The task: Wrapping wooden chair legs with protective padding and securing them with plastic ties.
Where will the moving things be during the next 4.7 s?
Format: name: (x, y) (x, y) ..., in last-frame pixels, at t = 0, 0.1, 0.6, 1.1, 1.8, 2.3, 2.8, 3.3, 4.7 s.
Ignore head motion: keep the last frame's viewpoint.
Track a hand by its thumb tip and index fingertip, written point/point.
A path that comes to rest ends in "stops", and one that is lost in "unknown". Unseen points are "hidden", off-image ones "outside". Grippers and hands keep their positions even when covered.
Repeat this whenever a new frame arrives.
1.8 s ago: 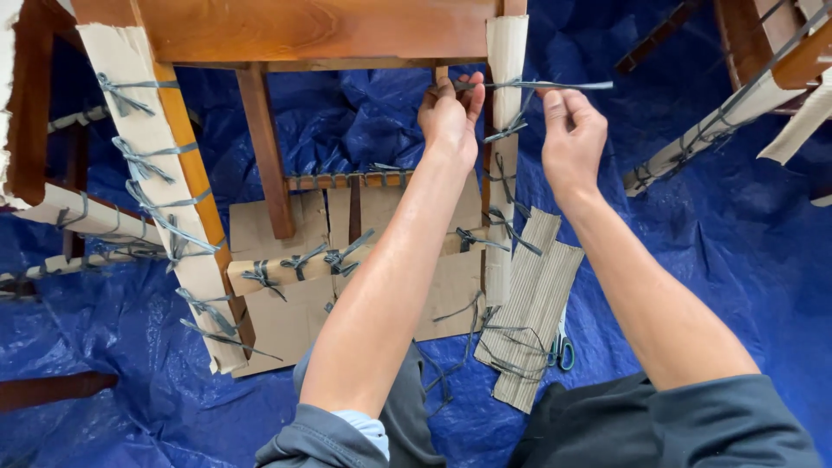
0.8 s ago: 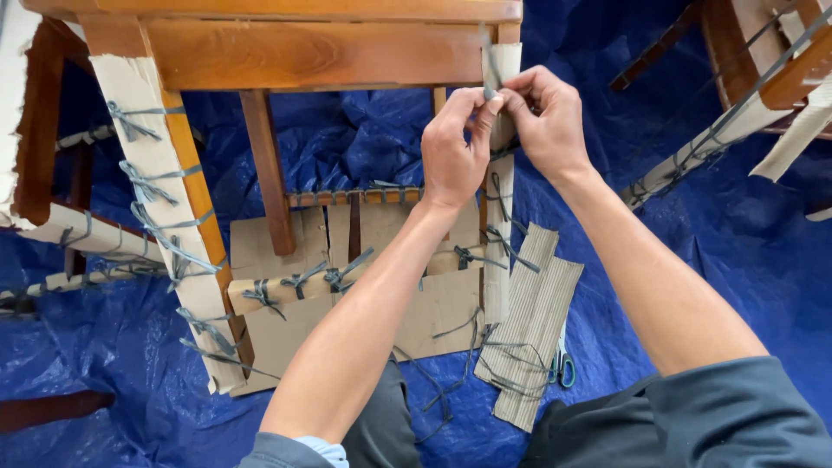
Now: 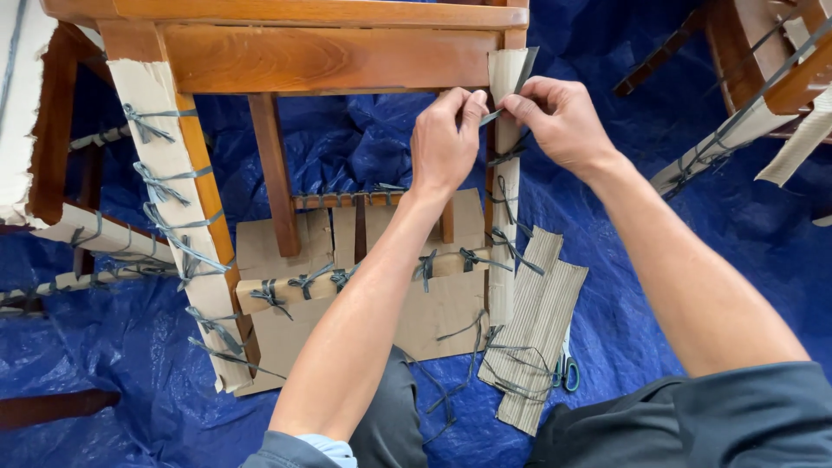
grey plastic tie: (502, 109) (503, 113) (503, 111) (510, 108) (503, 107) (515, 120) stops
left hand: (483, 97)/(477, 112) (479, 99)/(480, 97) (502, 112)/(500, 103) (502, 88)/(494, 108) (485, 93)/(489, 101) (469, 99)/(468, 115) outside outside (490, 275)/(482, 251)
right hand: (508, 100)/(506, 106) (512, 99)/(507, 103) (506, 109)/(511, 101) (513, 104)/(520, 96) (520, 110)/(525, 111) (565, 183)/(578, 153) (565, 248)/(568, 226) (565, 247)/(570, 226) (633, 307)/(634, 285)

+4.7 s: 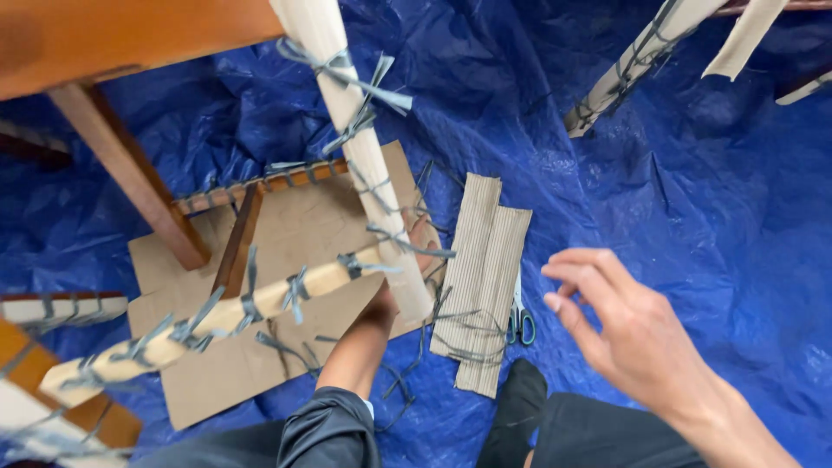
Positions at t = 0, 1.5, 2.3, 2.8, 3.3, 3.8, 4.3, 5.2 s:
grey plastic tie: (421, 224) (457, 199) (436, 240) (432, 242) (432, 251) (405, 282) (395, 288) (390, 280)
left hand: (434, 242)/(422, 217) (369, 237)/(378, 209) (387, 266)/(391, 248) (389, 265)/(392, 250) (372, 263)/(379, 270) (393, 290)/(387, 290) (400, 290)/(394, 286) (395, 313)/(391, 312)
right hand: (553, 301)/(552, 273) (450, 202)/(441, 221) (441, 250)/(429, 246) (430, 245)/(421, 243) (448, 257)/(460, 262) (422, 294)/(435, 290) (401, 300)/(405, 301) (401, 289)/(405, 279)

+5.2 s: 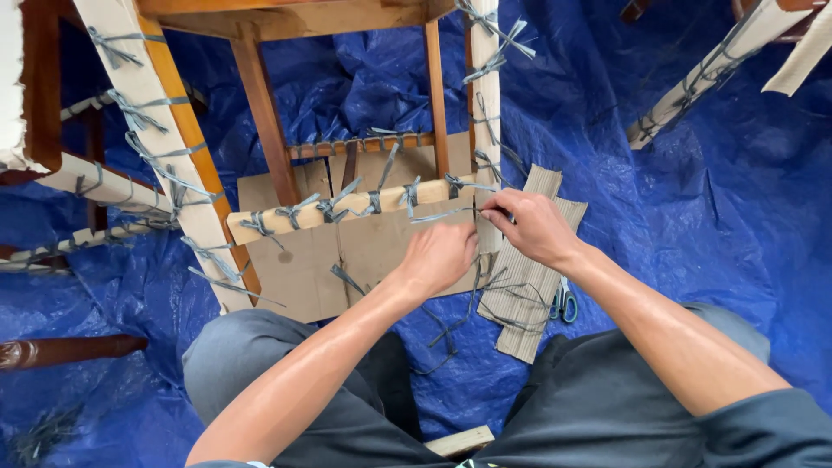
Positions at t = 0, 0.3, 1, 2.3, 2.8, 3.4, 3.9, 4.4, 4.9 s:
grey plastic tie: (473, 209) (488, 208) (479, 221) (484, 210) (482, 203) (496, 199) (485, 206) stops
left hand: (472, 238)/(466, 241) (485, 205)/(482, 208) (477, 208)/(473, 222) (485, 215)/(482, 214) (483, 210)/(477, 216) (496, 197)/(491, 192) (491, 209)/(486, 195) (483, 216)/(475, 213) (483, 213)/(483, 201)
right hand: (484, 212)/(487, 207) (483, 216)/(481, 208) (485, 221)/(488, 213) (493, 217)/(492, 210) (491, 218)/(488, 208) (487, 212)/(481, 203) (495, 202)/(489, 203) stops

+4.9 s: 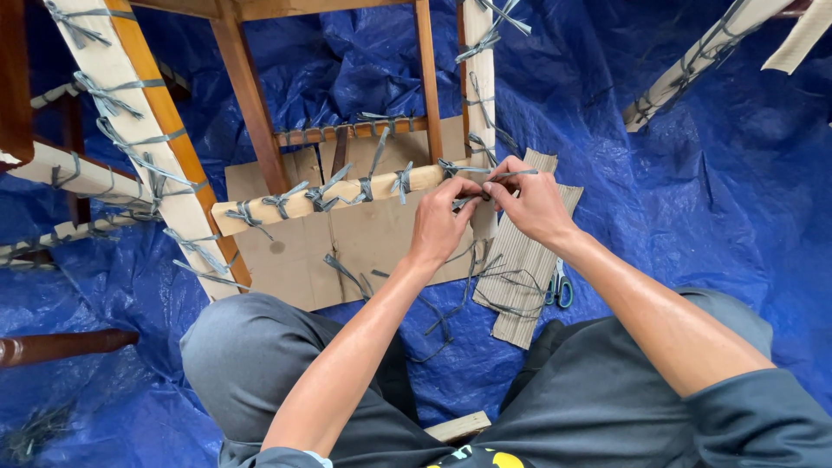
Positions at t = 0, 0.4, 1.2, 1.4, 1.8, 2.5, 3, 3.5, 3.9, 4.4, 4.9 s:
grey plastic tie: (482, 194) (483, 192) (478, 198) (480, 199) (476, 200) (479, 199) (485, 200) (492, 195) (493, 195) (515, 186) (515, 186)
left hand: (477, 200)/(477, 189) (477, 194)/(476, 185) (472, 214)/(457, 214) (479, 206)/(472, 200) (471, 203)/(468, 202) (480, 204)/(478, 202) (477, 205)/(475, 203) (474, 207)/(470, 203) (470, 211)/(467, 202) (444, 231)/(442, 226) (450, 280)/(444, 266)
right hand: (488, 184)/(493, 183) (488, 192)/(490, 185) (488, 203)/(487, 202) (487, 205)/(486, 203) (485, 205)/(485, 204) (485, 195)/(488, 196) (490, 185)/(500, 192) (510, 170)/(520, 178) (516, 167)/(527, 174) (534, 169)/(547, 156) (570, 228)/(575, 213)

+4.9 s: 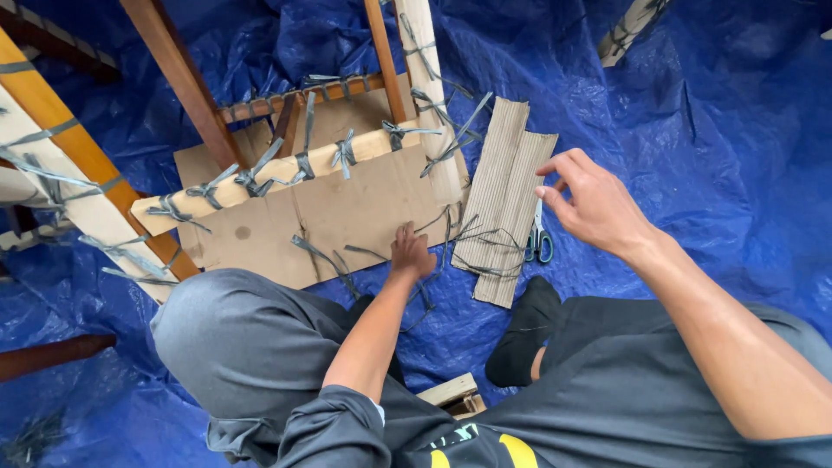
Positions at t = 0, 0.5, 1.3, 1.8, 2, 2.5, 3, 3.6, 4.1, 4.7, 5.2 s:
thin grey plastic tie: (445, 213) (443, 216) (491, 166) (490, 148) (485, 157) (570, 87) (481, 178) (454, 178) (434, 185) (438, 211) (431, 208)
left hand: (431, 254)/(425, 240) (429, 266)/(419, 243) (453, 236)/(460, 176) (411, 172)/(406, 161) (438, 164)/(432, 134) (432, 237)/(428, 236) (414, 187)/(419, 158) (421, 189)/(429, 183) (397, 195)/(400, 196) (425, 235)/(430, 238) (420, 227)/(422, 227)
right hand: (538, 193)/(543, 176) (523, 192)/(525, 174) (504, 178)/(483, 195) (524, 142)/(521, 167) (516, 150)/(513, 175) (603, 91)/(593, 110) (494, 172)/(490, 176) (474, 176)/(467, 175) (493, 200)/(501, 202) (456, 217)/(459, 203) (459, 205)/(454, 196)

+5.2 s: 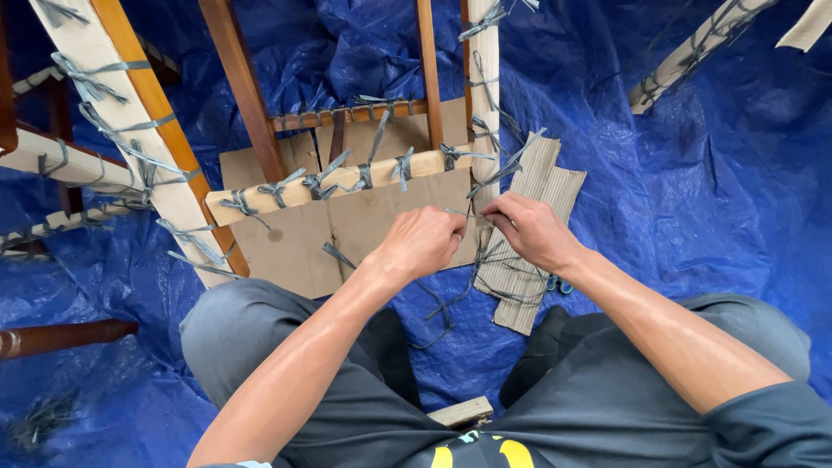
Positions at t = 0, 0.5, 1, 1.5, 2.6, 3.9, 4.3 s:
thin grey plastic tie: (471, 214) (489, 212) (476, 215) (482, 210) (485, 218) (484, 204) (482, 202)
left hand: (452, 235)/(454, 235) (486, 214)/(483, 211) (475, 219)/(475, 211) (476, 202)/(475, 219) (480, 216)/(480, 203) (479, 208)/(482, 201) (470, 190)/(474, 188)

